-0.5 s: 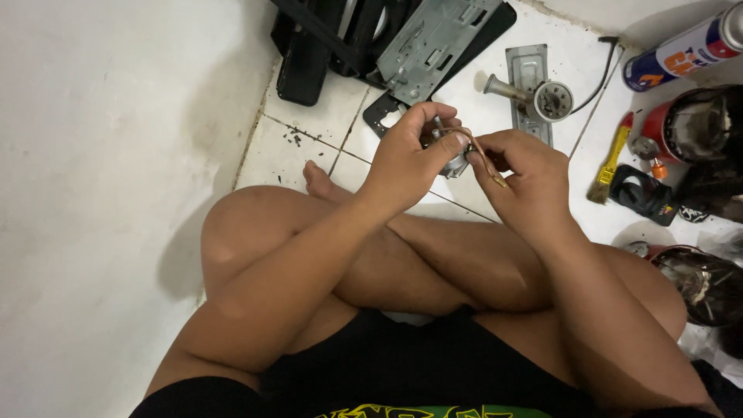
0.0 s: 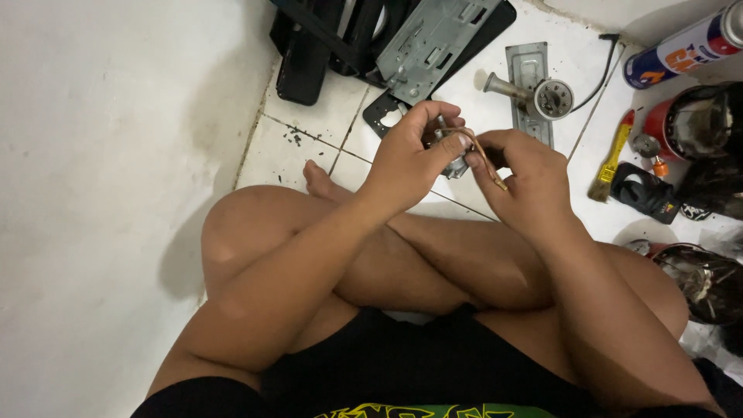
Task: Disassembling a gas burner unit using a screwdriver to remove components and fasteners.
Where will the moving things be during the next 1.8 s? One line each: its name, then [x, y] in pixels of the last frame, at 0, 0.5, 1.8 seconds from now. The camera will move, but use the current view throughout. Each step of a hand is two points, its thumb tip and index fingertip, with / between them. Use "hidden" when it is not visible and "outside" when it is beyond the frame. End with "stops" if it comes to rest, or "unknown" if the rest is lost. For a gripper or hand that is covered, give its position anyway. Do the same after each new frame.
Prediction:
left hand: [465, 138]/[457, 116] [465, 131]/[462, 109] [475, 143]/[472, 103]

